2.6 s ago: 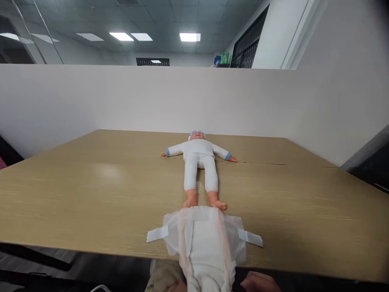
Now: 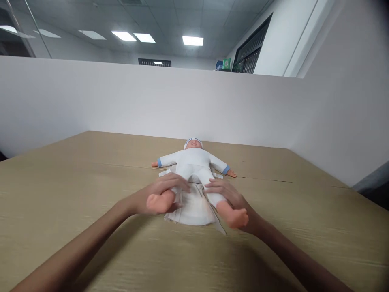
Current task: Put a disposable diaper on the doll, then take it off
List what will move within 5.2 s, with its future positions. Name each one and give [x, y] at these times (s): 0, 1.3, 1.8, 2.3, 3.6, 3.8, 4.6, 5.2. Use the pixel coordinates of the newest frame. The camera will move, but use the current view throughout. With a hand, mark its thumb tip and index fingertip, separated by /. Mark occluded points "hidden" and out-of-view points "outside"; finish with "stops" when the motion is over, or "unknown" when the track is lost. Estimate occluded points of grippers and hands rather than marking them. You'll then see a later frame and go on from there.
baby doll in white outfit: [194, 170] [192, 185] stops
white disposable diaper: [193, 201] [193, 187] [193, 178] [194, 194] [192, 194] [191, 194] [190, 197] [190, 193]
left hand: [181, 208]/[191, 193] [182, 186]/[183, 186] [187, 162]/[186, 166] [185, 163]/[184, 163] [177, 184]/[178, 173] [162, 189]/[157, 188] [183, 171]/[180, 181] [181, 217]/[180, 221]

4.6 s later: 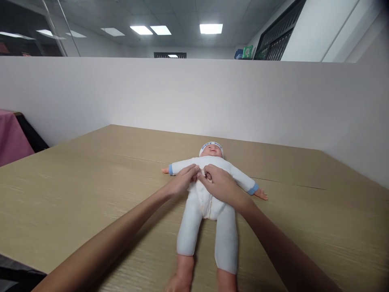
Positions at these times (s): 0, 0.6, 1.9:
left hand: [202, 168]/[198, 178] [202, 216]/[199, 219] [205, 207]/[195, 198]
right hand: [200, 175]/[208, 182] [212, 216]/[213, 218] [218, 211]/[223, 206]

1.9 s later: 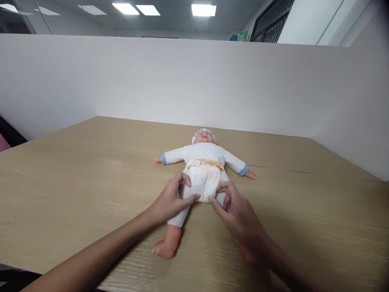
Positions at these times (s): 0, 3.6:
baby doll in white outfit: [204, 169] outside
white disposable diaper: [204, 180] outside
right hand: [212, 198]/[217, 194] outside

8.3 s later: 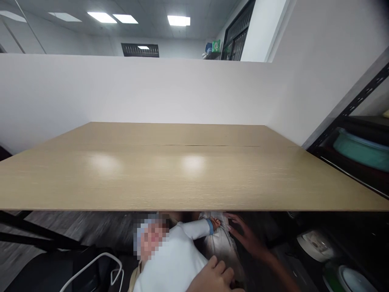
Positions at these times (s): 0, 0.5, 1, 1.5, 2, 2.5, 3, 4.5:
baby doll in white outfit: [179, 264] [163, 275] [208, 261] [205, 228] [194, 183] [190, 155] [187, 143] [188, 142]
white disposable diaper: [221, 242] [213, 223] hidden hidden hidden hidden hidden hidden
right hand: [229, 225]/[223, 217] [179, 247]/[173, 238] [234, 230]/[225, 210] [237, 200]/[235, 194] [220, 175]/[221, 171] [212, 152]/[212, 148] [208, 143]/[211, 141] [220, 144]/[219, 144]

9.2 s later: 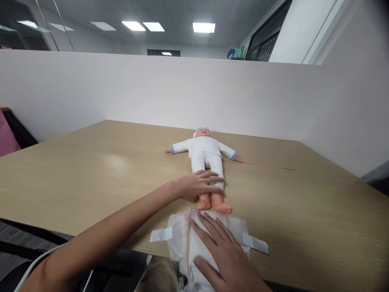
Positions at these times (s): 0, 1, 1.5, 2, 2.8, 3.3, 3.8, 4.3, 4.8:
baby doll in white outfit: [205, 156] [202, 143] [203, 142] [205, 149] [204, 152] [202, 161] stops
white disposable diaper: [207, 247] [204, 191] [204, 182] [203, 181] [203, 181] [203, 172] [201, 155] [201, 169] [202, 171]
left hand: [201, 196]/[222, 195] [219, 138]/[220, 128] [219, 143]/[222, 132] [200, 177]/[206, 165] [185, 181]/[197, 177] [192, 168]/[194, 169] [198, 141]/[196, 144] [197, 141]/[193, 140] [221, 166]/[219, 158]
right hand: [196, 260]/[190, 224] [193, 167]/[192, 158] [210, 162]/[210, 162] unknown

